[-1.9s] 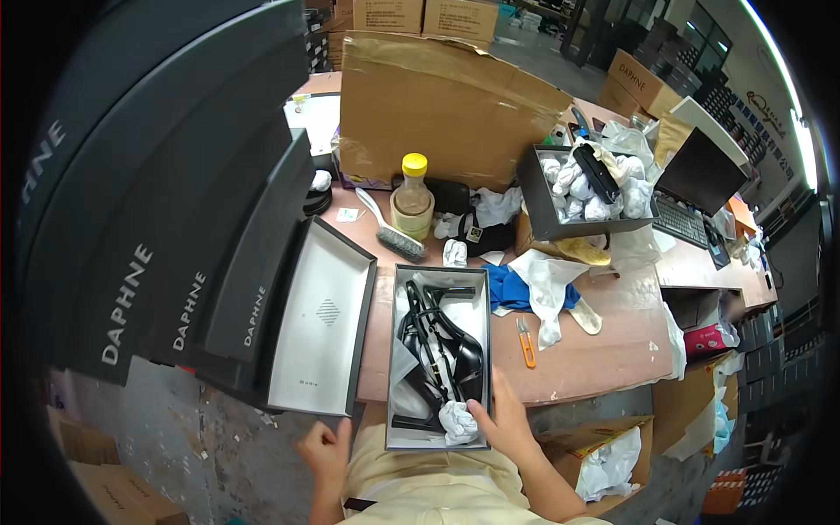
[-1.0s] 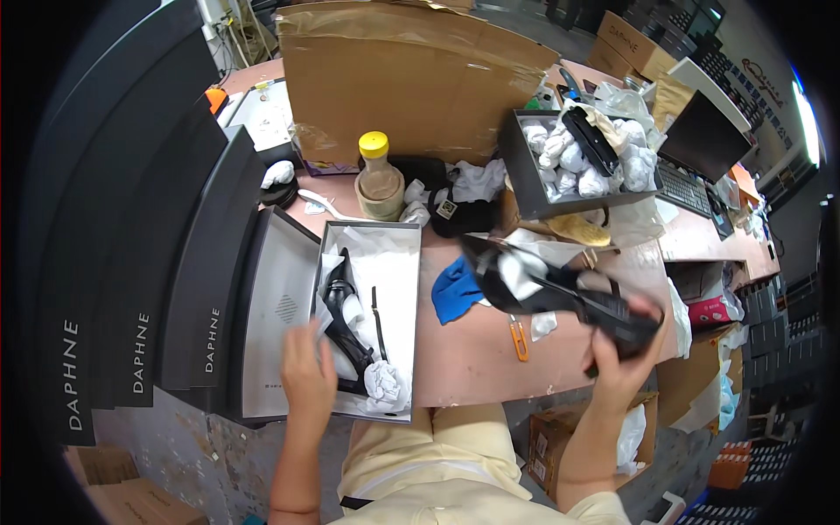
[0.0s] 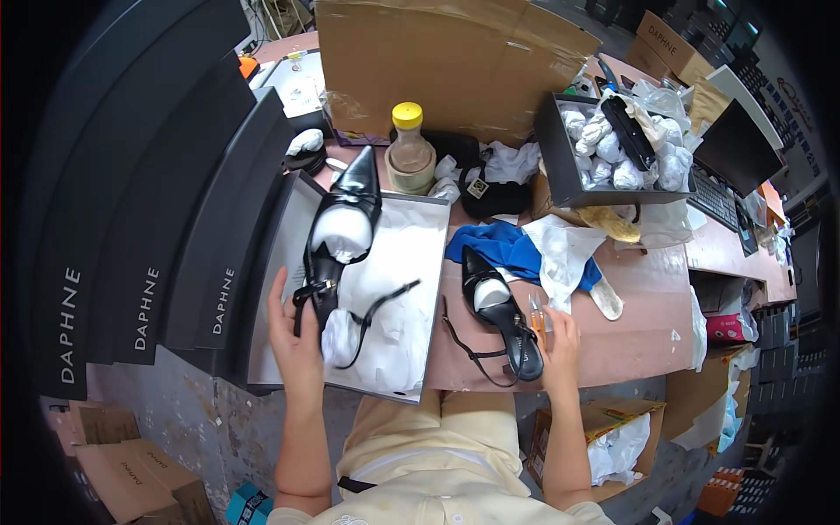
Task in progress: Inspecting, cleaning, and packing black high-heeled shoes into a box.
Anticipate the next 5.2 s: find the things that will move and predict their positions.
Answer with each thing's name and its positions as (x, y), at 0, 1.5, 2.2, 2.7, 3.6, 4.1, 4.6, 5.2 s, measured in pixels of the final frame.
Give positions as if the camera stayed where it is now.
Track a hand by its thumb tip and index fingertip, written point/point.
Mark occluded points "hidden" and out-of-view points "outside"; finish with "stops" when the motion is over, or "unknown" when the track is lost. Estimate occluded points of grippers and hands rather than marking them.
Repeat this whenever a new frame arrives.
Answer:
black high-heeled slingback shoe: (337, 245) (472, 366) (472, 360) (463, 358) (464, 362) (466, 364) (460, 361) (469, 363)
crumpled white paper wad: (340, 339) (466, 345) (465, 352) (456, 344) (464, 342) (460, 350) (474, 360) (474, 364)
left hand: (309, 303)/(284, 270) (467, 418)/(439, 353) (464, 411)/(434, 357) (466, 411)/(430, 356) (462, 416)/(435, 361) (462, 415)/(431, 356) (464, 416)/(431, 357) (470, 423)/(436, 361)
right hand: (536, 332)/(551, 310) (484, 351)/(480, 335) (476, 382)/(470, 364) (484, 352)/(464, 323) (488, 344)/(490, 333) (487, 375)/(479, 360) (504, 358)/(498, 333) (484, 359)/(495, 342)

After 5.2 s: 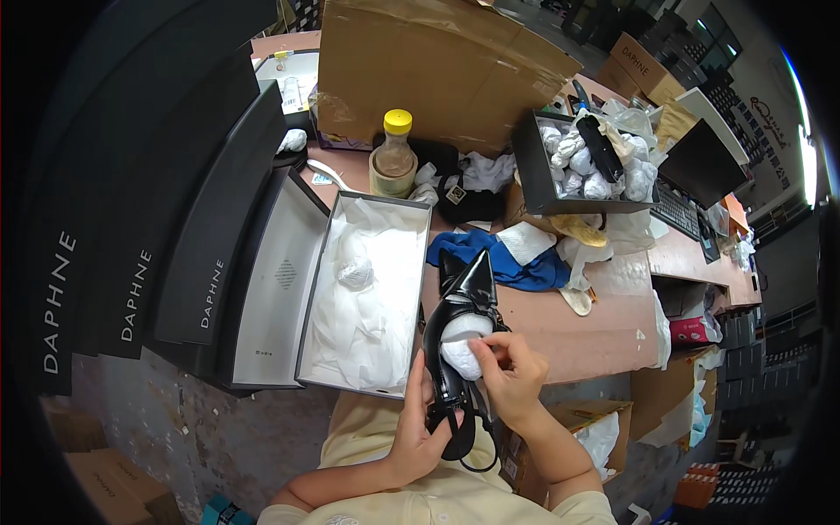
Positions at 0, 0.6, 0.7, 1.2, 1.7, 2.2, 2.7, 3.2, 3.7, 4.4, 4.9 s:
black high-heeled slingback shoe: (450, 266) (450, 266) (450, 266) (473, 307) (543, 332) (505, 318) (505, 318) (501, 313) (516, 316) (512, 320) (528, 344)
black high-heeled slingback shoe: (458, 354) (458, 360) (461, 363) (406, 341) (462, 330) (450, 325) stops
crumpled white paper wad: (462, 356) (462, 346) (465, 345) (406, 321) (461, 312) (448, 307) stops
crumpled white paper wad: (356, 273) (356, 273) (356, 273) (356, 273) (356, 273) (356, 273) (351, 275) (523, 318) (552, 319) (545, 322) (564, 337)
left hand: (457, 415)/(420, 356) (451, 419)/(418, 361) (453, 424)/(419, 364) (409, 397)/(379, 349) (470, 365)/(435, 335) (448, 408)/(427, 366) (444, 444)/(457, 432) (505, 410)/(525, 390) (539, 391)/(550, 367) (515, 387)/(529, 369) (536, 411)/(537, 376)
right hand: (468, 353)/(479, 337) (461, 359)/(473, 350) (467, 352)/(477, 349) (493, 346)/(514, 315) (563, 374)/(565, 350) (553, 324)/(545, 313) (364, 286)/(358, 281) (528, 328)/(523, 299) (546, 320)/(548, 313) (533, 327)/(527, 315) (558, 342)/(548, 327)

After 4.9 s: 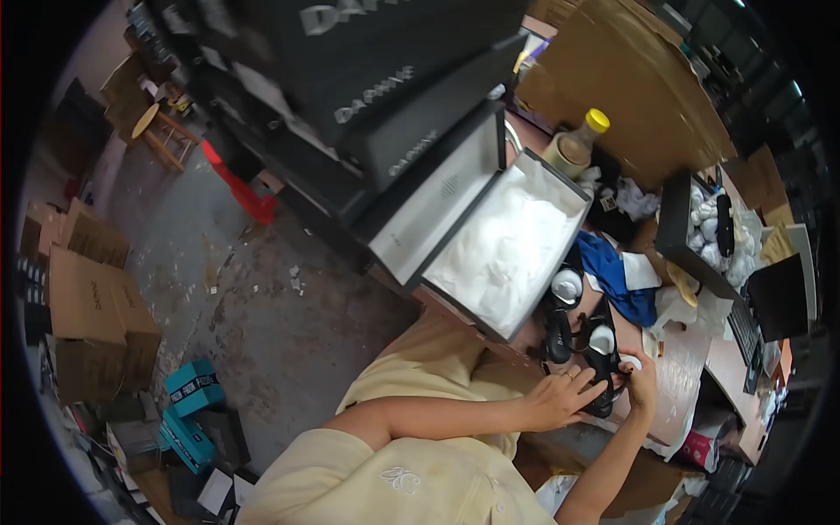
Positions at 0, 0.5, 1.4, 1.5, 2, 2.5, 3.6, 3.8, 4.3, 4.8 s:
black high-heeled slingback shoe: (600, 354) (578, 357) (576, 349) (577, 348) (579, 348) (576, 356) (623, 320) stops
black high-heeled slingback shoe: (563, 304) (563, 304) (563, 304) (563, 304) (563, 304) (563, 304) (563, 304) (575, 295) (590, 290) (563, 297)
crumpled white paper wad: (630, 362) (614, 360) (591, 364) (589, 358) (581, 350) (576, 343) (613, 309) stops
left hand: (584, 414)/(604, 380) (573, 427)/(591, 390) (564, 437)/(577, 405) (562, 436)/(575, 406) (562, 437)/(575, 409) (556, 434)/(573, 406) (513, 391)/(522, 386) (528, 406)/(545, 397) (577, 368)/(593, 338) (537, 359)/(553, 320)
right hand: (621, 366)/(619, 350) (604, 364)/(604, 349) (576, 371)/(590, 356) (574, 362)/(592, 357) (565, 366)/(582, 362) (571, 346)/(588, 336) (559, 324)/(564, 320) (584, 340)/(579, 341) (597, 366)/(593, 355) (552, 401)/(568, 397)

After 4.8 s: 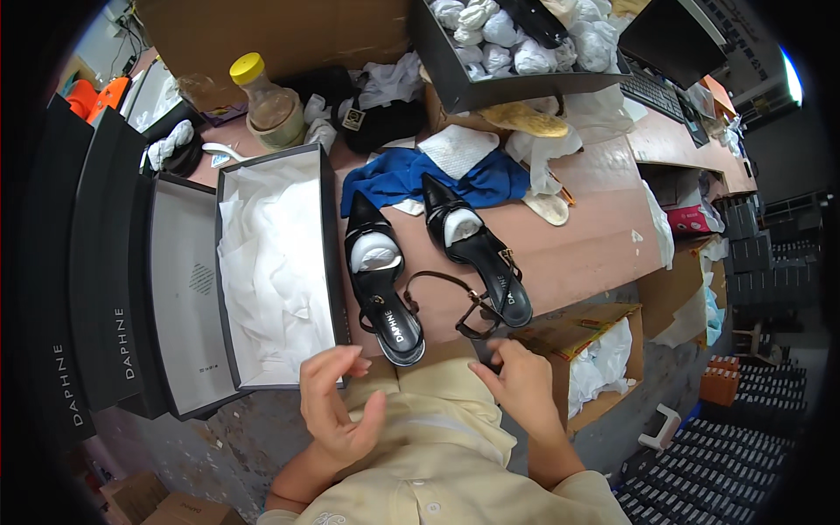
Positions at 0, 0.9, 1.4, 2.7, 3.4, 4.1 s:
black high-heeled slingback shoe: (475, 247) (483, 255) (481, 252) (490, 339) (517, 311) (511, 300)
black high-heeled slingback shoe: (379, 277) (379, 277) (379, 277) (416, 340) (383, 330) (418, 330)
crumpled white paper wad: (375, 256) (375, 256) (375, 256) hidden (392, 284) (402, 300)
crumpled white paper wad: (462, 228) (462, 228) (462, 228) hidden (509, 266) hidden
left hand: (382, 390)/(353, 353) (463, 415)/(469, 404) (457, 409)/(459, 397) (373, 324)/(399, 288) (289, 379)/(306, 344) (397, 372)/(399, 299)
right hand: (475, 366)/(492, 346) (473, 373)/(475, 366) (480, 384)/(481, 366) (515, 401)/(513, 293) (477, 403)/(520, 334) (593, 325)/(561, 316)

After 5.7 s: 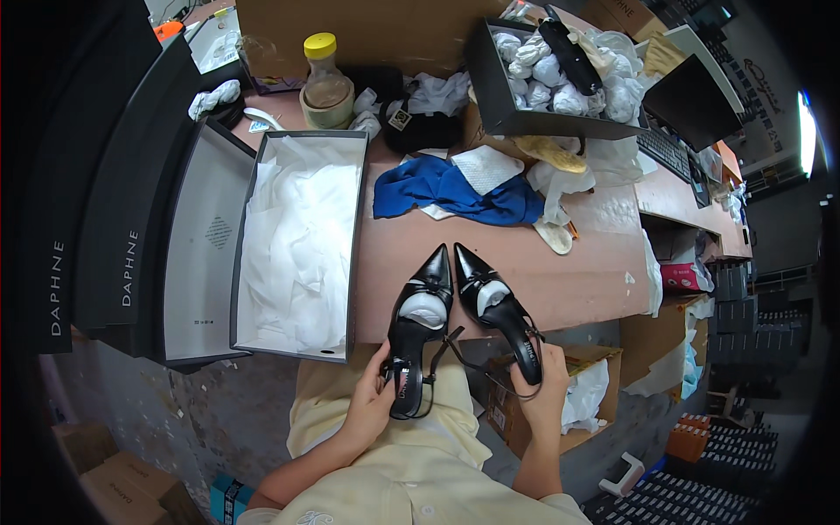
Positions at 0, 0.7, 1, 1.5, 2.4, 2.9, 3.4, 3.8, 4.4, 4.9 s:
black high-heeled slingback shoe: (499, 308) (515, 295) (466, 297) (447, 322) (417, 297) (476, 301) (505, 263) stops
black high-heeled slingback shoe: (419, 328) (341, 299) (337, 295) (340, 326) (338, 333) (388, 315) (416, 293) (396, 289) (411, 308) (404, 309)
left hand: (400, 379)/(391, 343) (360, 350)/(386, 371) (362, 351)/(366, 369) (357, 369)/(368, 402) (350, 389)/(357, 413) (389, 377)/(432, 373) (402, 333)/(447, 331) (388, 306)/(429, 300) (402, 334)/(436, 334) (393, 339)/(428, 336)
right hand: (517, 366)/(534, 338) (518, 357)/(457, 355) (492, 357)/(425, 357) (485, 390)/(424, 384) (508, 358)/(490, 313) (510, 361)/(464, 358) (531, 320)/(496, 319) (540, 271)/(545, 282) (541, 212)/(558, 206) (587, 206)/(581, 205)

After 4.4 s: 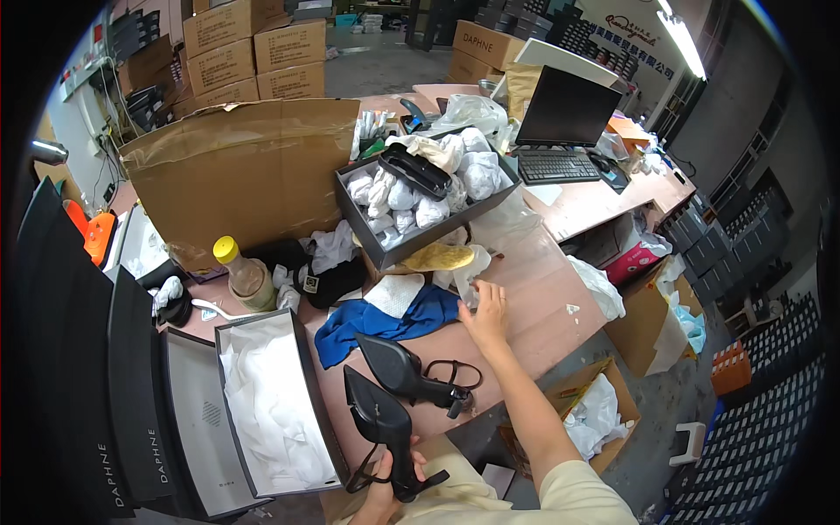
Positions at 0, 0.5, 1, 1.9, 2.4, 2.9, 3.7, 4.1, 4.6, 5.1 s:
black high-heeled slingback shoe: (383, 427) (375, 431) (374, 434) (376, 433) (389, 430) (395, 431) (391, 428) (401, 444) (389, 469) (388, 474)
white tissue sheet: (466, 269) (471, 282) (475, 290) (468, 303) stops
cream and yellow cleaning cloth: (472, 303) (472, 303) (488, 323) (526, 280) (467, 354) (313, 268) (244, 240) (280, 258) (334, 311) (377, 426)
clear bottle with yellow cap: (243, 272) (243, 272) (243, 272) (243, 272) (243, 272) (240, 273) (248, 265) (274, 192) (240, 272) (240, 272)
left hand: (383, 450)/(414, 438) (375, 456)/(406, 442) (374, 459)/(405, 445) (375, 460)/(406, 447) (388, 456)/(416, 444) (401, 458)/(423, 469) (399, 459)/(417, 468) (392, 461)/(428, 459) (369, 487)/(415, 494) (367, 488)/(412, 498)
right hand: (462, 301)/(474, 288) (501, 273)/(496, 273) (491, 319)/(501, 307) (569, 245)/(557, 234) (491, 266)/(482, 267) (236, 245)/(233, 234) (239, 244)/(252, 229) (322, 162)/(342, 161) (338, 291)/(336, 276) (384, 440)/(381, 434)

